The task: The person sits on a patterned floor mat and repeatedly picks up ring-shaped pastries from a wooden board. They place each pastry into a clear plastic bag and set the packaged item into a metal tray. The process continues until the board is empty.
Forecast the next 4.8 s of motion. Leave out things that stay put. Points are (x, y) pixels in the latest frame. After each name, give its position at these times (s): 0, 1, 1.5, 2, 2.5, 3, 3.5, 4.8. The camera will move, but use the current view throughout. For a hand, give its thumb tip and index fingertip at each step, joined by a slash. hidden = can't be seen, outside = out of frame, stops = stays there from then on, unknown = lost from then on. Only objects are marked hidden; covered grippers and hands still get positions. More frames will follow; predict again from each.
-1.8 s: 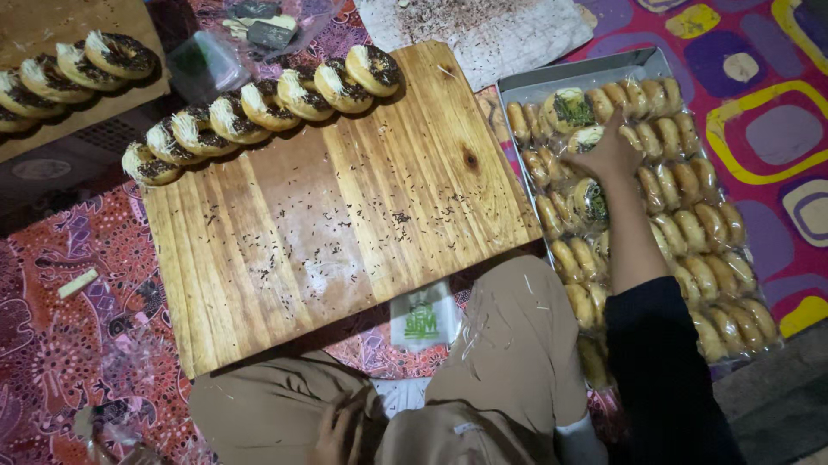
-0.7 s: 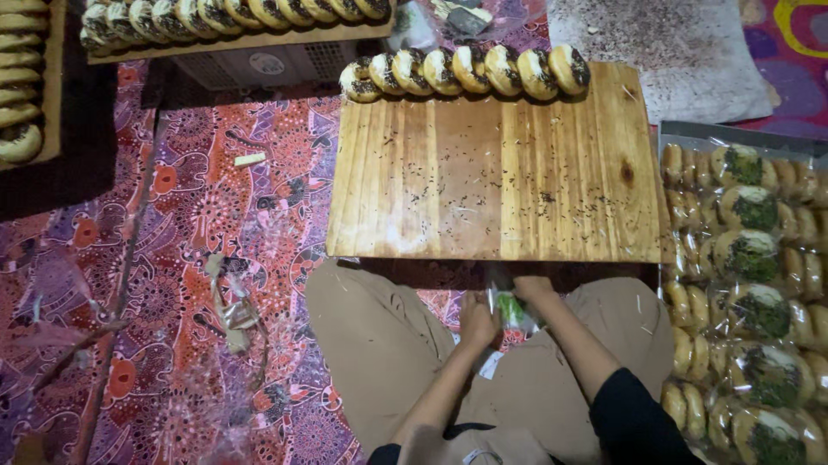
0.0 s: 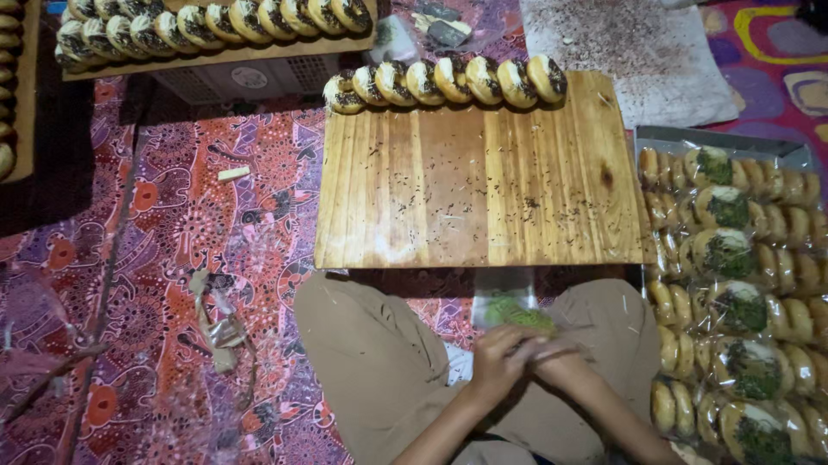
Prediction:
ring pastry with chocolate sprinkles and cream: (546, 79) (546, 79) (546, 79) (562, 140) (522, 175) (466, 312) (416, 287) (389, 387)
clear plastic bag with green logo: (528, 325) (526, 267) (345, 241) (336, 275) (375, 282) (439, 308) (407, 291) (386, 398)
left hand: (533, 336)/(533, 329) (465, 294)/(472, 239) (302, 240)/(317, 234) (279, 271)/(304, 255) (314, 282)/(351, 256) (376, 298)/(410, 278) (407, 302)/(418, 251) (346, 353)/(351, 349)
right hand: (523, 352)/(522, 343) (495, 319)/(489, 280) (526, 86)/(576, 75) (549, 169)/(593, 104) (503, 192)/(558, 146) (439, 327)/(492, 263) (461, 311)/(475, 274) (481, 346)/(467, 305)

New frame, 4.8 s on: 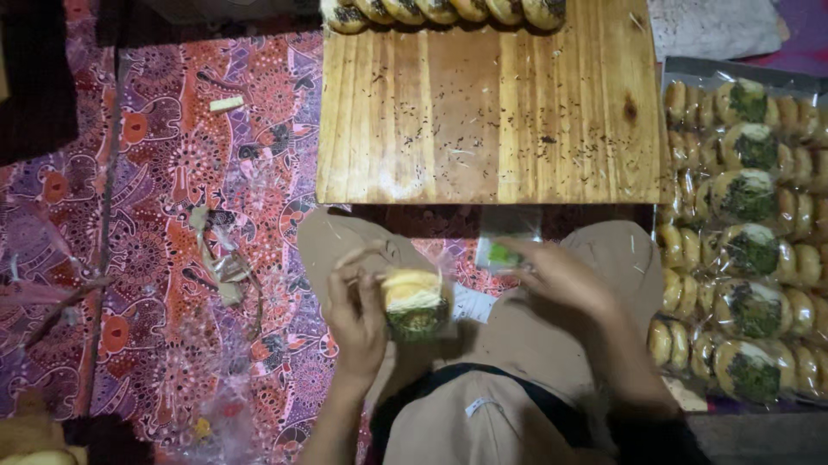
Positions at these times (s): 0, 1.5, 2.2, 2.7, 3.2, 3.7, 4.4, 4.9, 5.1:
ring pastry with chocolate sprinkles and cream: (414, 304) (450, 228) stops
ring pastry with chocolate sprinkles and cream: (543, 9) (543, 9) (543, 9) (543, 9) (543, 9) (580, 71) (480, 226) (455, 220) (441, 221)
clear plastic bag with green logo: (415, 307) (450, 228) stops
clear plastic bag with green logo: hidden (513, 257) (508, 237) (537, 216) (390, 160) (379, 185) (413, 207) (455, 220) (449, 224)
left hand: (368, 275)/(372, 272) (491, 279)/(484, 264) (497, 284)/(492, 271) (563, 260)/(571, 242) (363, 156)/(376, 149) (335, 179)/(347, 170) (358, 204)/(387, 174) (435, 222)/(446, 176) (436, 234)/(439, 181)
right hand: (498, 279)/(486, 240) (515, 204)/(527, 185) (506, 200)/(512, 189) (543, 259)/(543, 229) (511, 75)/(551, 61) (571, 86)/(623, 14) (487, 256)/(502, 196) (474, 262)/(487, 198) (494, 262)/(498, 215)

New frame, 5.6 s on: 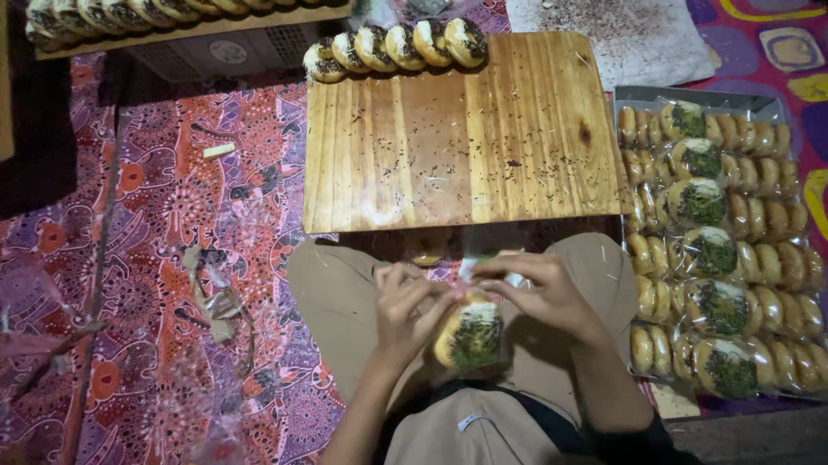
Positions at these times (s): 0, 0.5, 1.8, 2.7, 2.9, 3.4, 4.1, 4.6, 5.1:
ring pastry with chocolate sprinkles and cream: (468, 333) (426, 301) (414, 261) (423, 262) stops
ring pastry with chocolate sprinkles and cream: (466, 43) (466, 43) (466, 43) (466, 43) (466, 43) (470, 103) (429, 252) (409, 269) (396, 263)
clear plastic bag with green logo: (470, 333) (435, 297) (416, 263) (423, 262) stops
clear plastic bag with green logo: hidden hidden (489, 279) (443, 192) (370, 205) (330, 240) (370, 248) (398, 268) (395, 264)
left hand: (452, 300)/(449, 290) (433, 334)/(428, 316) (385, 265)/(380, 269) (429, 198)/(424, 178) (336, 184)/(347, 183) (292, 224)/(304, 216) (327, 245)/(351, 214) (392, 281)/(414, 223) (409, 281)/(417, 241)
right hand: (482, 295)/(469, 278) (458, 333)/(455, 317) (489, 256)/(496, 251) (455, 218)/(457, 176) (439, 132)/(444, 110) (461, 125)/(492, 62) (431, 277)/(451, 227) (426, 301)/(434, 251) (444, 272)/(437, 243)

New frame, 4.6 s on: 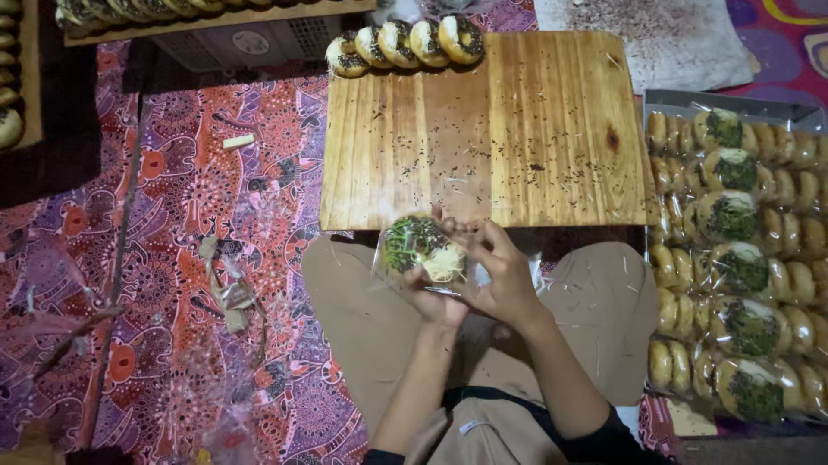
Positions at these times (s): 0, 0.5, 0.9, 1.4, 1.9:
ring pastry with chocolate sprinkles and cream: (428, 253) (412, 247) (462, 284) (475, 293) (452, 270)
clear plastic bag with green logo: (417, 252) (413, 248) (464, 293) (478, 304) (456, 268)
left hand: (411, 265)/(433, 207) (426, 266)/(433, 226) (423, 278)/(429, 238) (461, 288)/(455, 287) (441, 300)/(434, 283)
right hand: (444, 285)/(453, 236) (464, 257)/(458, 228) (468, 271)/(457, 262) (498, 291)/(490, 277) (472, 305)/(464, 291)

